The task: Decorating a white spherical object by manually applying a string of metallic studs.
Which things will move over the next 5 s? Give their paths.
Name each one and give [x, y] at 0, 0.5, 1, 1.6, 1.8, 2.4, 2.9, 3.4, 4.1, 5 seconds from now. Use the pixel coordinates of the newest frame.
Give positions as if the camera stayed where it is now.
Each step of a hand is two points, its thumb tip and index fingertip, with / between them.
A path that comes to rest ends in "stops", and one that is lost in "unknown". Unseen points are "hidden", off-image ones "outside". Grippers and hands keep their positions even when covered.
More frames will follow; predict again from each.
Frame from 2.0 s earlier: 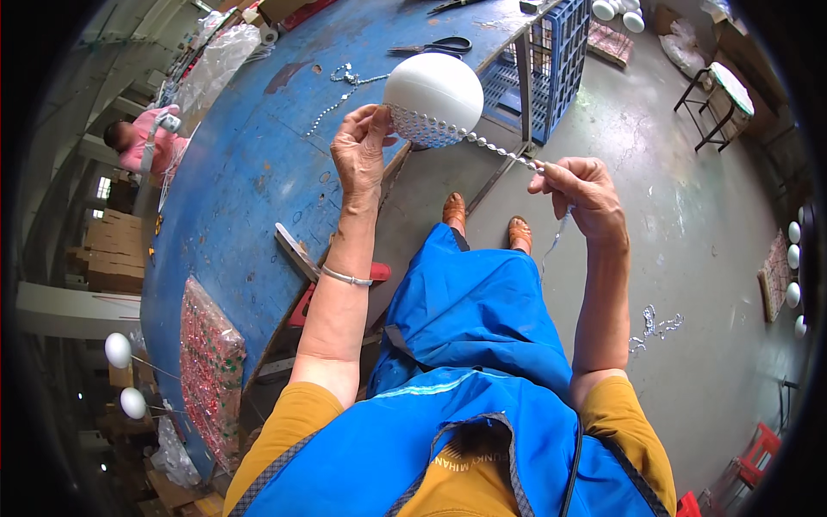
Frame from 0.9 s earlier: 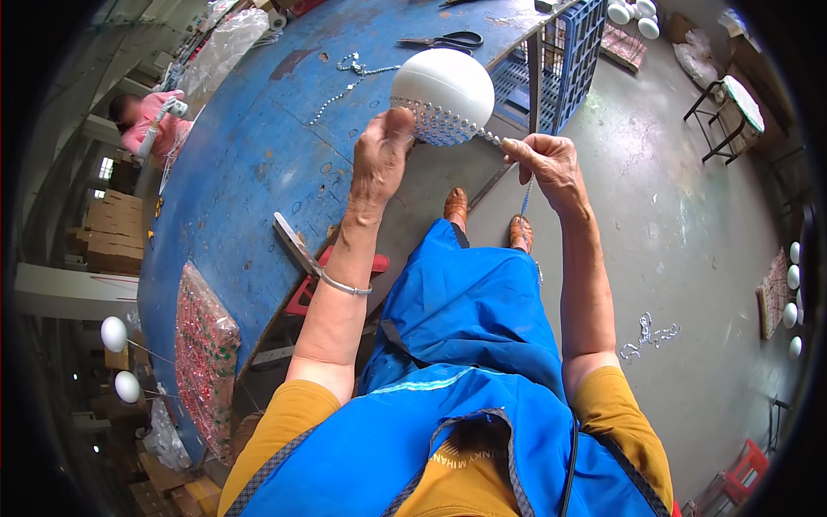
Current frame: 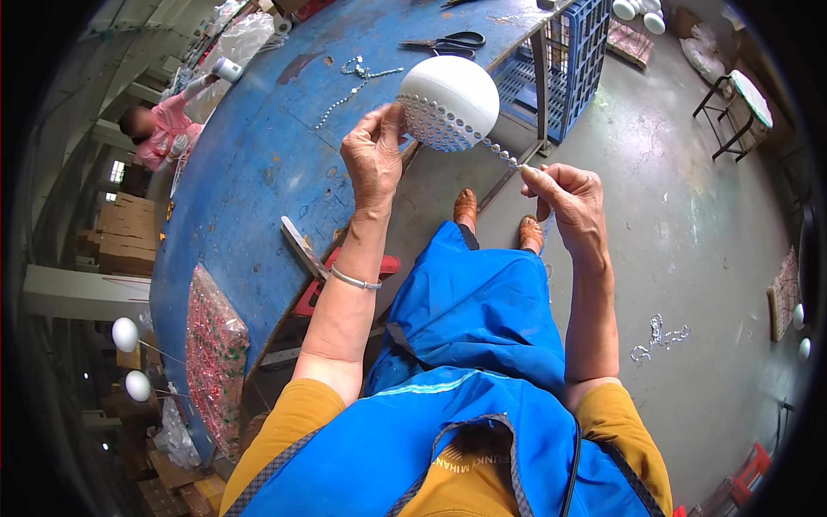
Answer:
string of silver studs: [507, 156] [496, 161] [511, 155] [500, 149] [505, 144] [520, 152] [504, 149] [498, 144] [541, 149] [521, 133]
left hand: [396, 102]/[401, 107] [418, 118]/[402, 101] [400, 105]/[394, 103] [436, 128]/[409, 104] [428, 125]/[408, 98] [408, 115]/[390, 95] [430, 127]/[406, 100] [418, 123]/[385, 96] [424, 123]/[406, 99] [411, 111]/[404, 99]
right hand: [524, 165]/[525, 187] [510, 177]/[516, 198] [542, 170]/[537, 192] [518, 154]/[521, 177] [522, 153]/[526, 174] [542, 168]/[546, 184] [519, 159]/[524, 179] [514, 152]/[517, 172] [574, 166]/[578, 187] [540, 140]/[545, 162]

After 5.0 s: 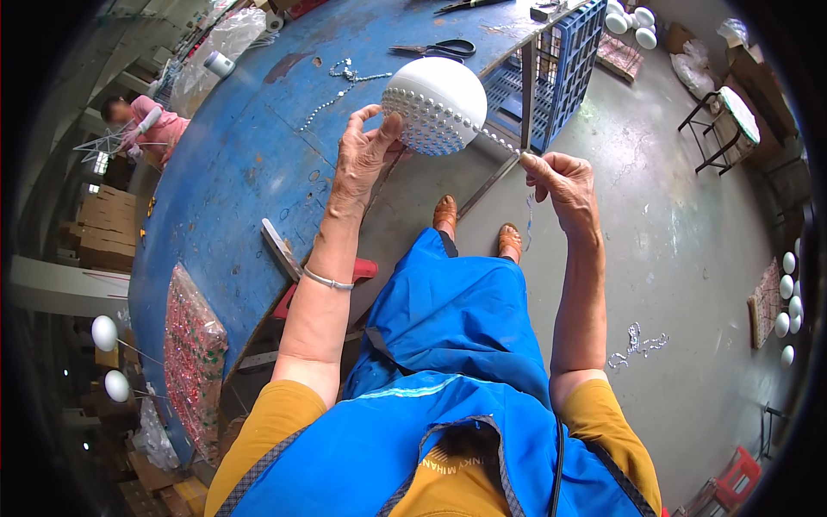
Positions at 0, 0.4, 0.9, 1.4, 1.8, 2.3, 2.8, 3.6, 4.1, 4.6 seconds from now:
string of silver studs: [507, 146] [504, 159] [497, 158] [508, 168] [511, 158] [499, 152] [502, 157] [503, 153] [506, 141] [498, 140]
left hand: [398, 121]/[391, 107] [395, 116]/[381, 104] [439, 134]/[401, 111] [405, 119]/[388, 101] [429, 137]/[398, 108] [406, 136]/[388, 108] [394, 124]/[377, 98] [397, 121]/[385, 101] [406, 117]/[395, 103] [382, 107]/[383, 98]
right hand: [525, 154]/[528, 175] [528, 178]/[529, 203] [517, 180]/[521, 202] [535, 187]/[532, 204] [533, 188]/[534, 207] [519, 168]/[523, 187] [523, 168]/[524, 186] [525, 167]/[529, 185] [528, 154]/[531, 173] [520, 148]/[523, 167]

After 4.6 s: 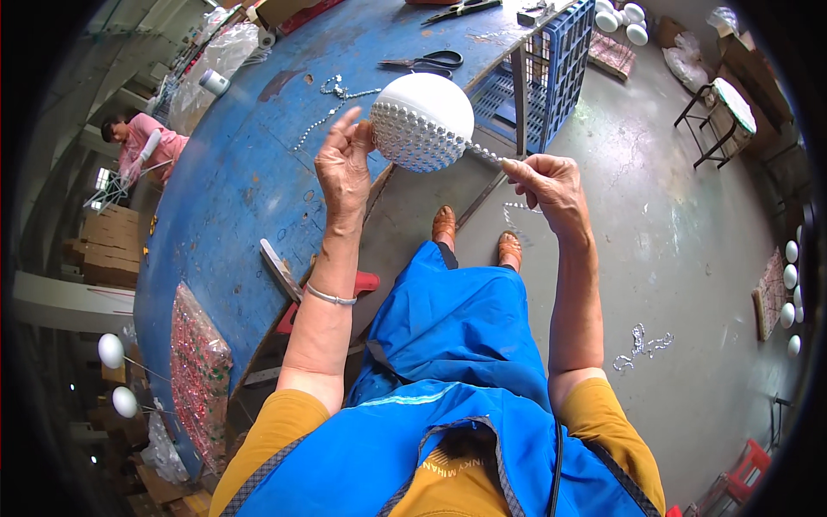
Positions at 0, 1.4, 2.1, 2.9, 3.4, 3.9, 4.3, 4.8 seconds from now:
string of silver studs: [486, 154] [496, 147] [489, 144] [502, 171] [508, 167] [503, 165] [502, 161] [499, 156]
left hand: [368, 127]/[370, 117] [414, 146]/[384, 123] [393, 137]/[380, 119] [411, 138]/[379, 109] [410, 135]/[379, 103] [402, 130]/[379, 100] [415, 139]/[383, 111] [408, 136]/[375, 108]
right hand: [508, 161]/[513, 180] [528, 158]/[531, 175] [509, 146]/[510, 160] [529, 200]/[533, 201] [540, 206]/[537, 191] [530, 192]/[528, 179] [530, 181]/[526, 163] [535, 178]/[534, 158]

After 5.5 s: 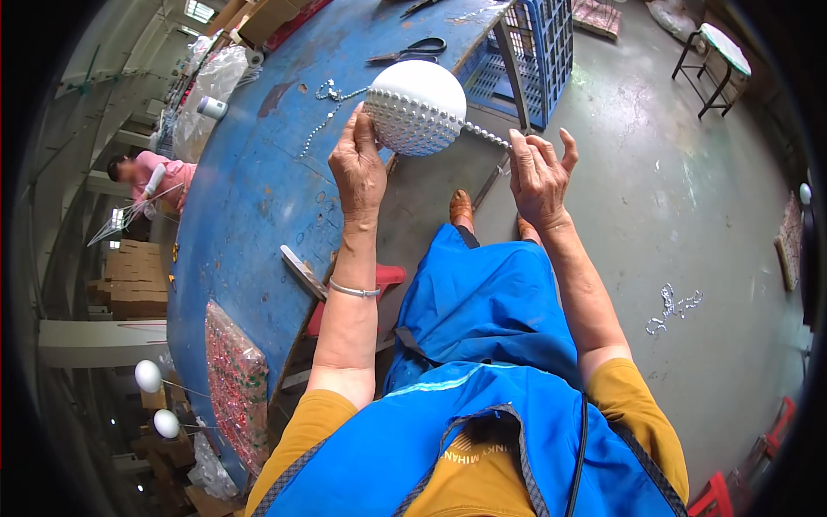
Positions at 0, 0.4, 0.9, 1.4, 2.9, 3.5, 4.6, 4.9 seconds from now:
string of silver studs: [486, 134] [480, 134] [482, 136] [481, 126] [466, 105] [452, 105] hidden hidden
left hand: [382, 117]/[362, 105] [404, 123]/[369, 104] [388, 122]/[368, 106] [374, 121]/[364, 105] [371, 125]/[365, 114] [365, 123]/[364, 115] [323, 185]/[320, 171] [566, 267]/[565, 262]
right hand: [516, 148]/[514, 129] [503, 153]/[500, 132] [510, 145]/[500, 140] [507, 136]/[506, 140] [479, 97]/[475, 95] [460, 100]/[461, 101] [609, 297]/[607, 308] [642, 362]/[638, 370]

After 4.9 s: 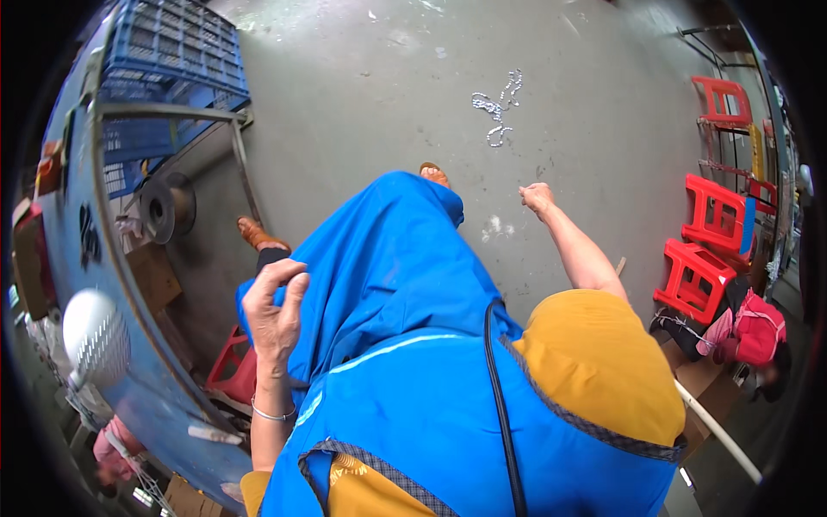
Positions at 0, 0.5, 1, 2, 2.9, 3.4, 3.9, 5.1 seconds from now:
string of silver studs: [498, 109] [498, 109] [503, 105] [286, 192] [207, 378] [174, 312] [177, 314] [171, 307]
left hand: [297, 276]/[293, 271] [310, 223]/[312, 234] [336, 190]/[340, 202] [268, 290]/[275, 274] [157, 449]/[141, 443] [95, 343]/[73, 362] [94, 349]/[78, 362] [91, 353]/[79, 353]
right hand: [516, 186]/[520, 193] [511, 142]/[512, 147] [520, 122]/[521, 124] [274, 292]/[279, 284] [118, 360]/[127, 358] [92, 331]/[99, 332] [90, 330]/[99, 331] [111, 316]/[88, 341]

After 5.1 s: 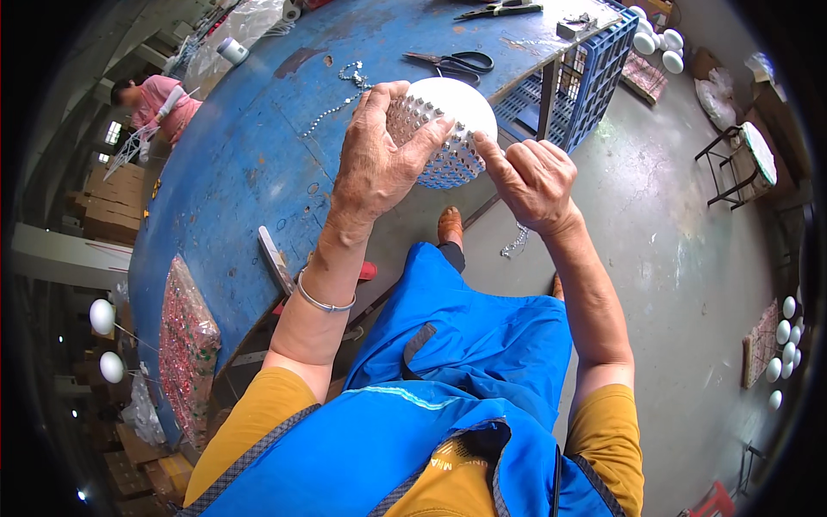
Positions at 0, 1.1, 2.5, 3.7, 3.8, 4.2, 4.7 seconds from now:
string of silver studs: [517, 239] [501, 168] [518, 175] [523, 176] [519, 167] [521, 166] [511, 167]
left hand: [445, 122]/[409, 86] [466, 121]/[397, 79] [429, 100]/[386, 88] [422, 131]/[412, 79] [429, 139]/[410, 79] [444, 155]/[417, 81] [444, 158]/[420, 78]
right hand: [493, 161]/[476, 128] [491, 168]/[512, 142] [538, 192]/[545, 185] [529, 180]/[538, 180] [527, 179]/[536, 177] [533, 185]/[540, 177] [524, 180]/[532, 170]

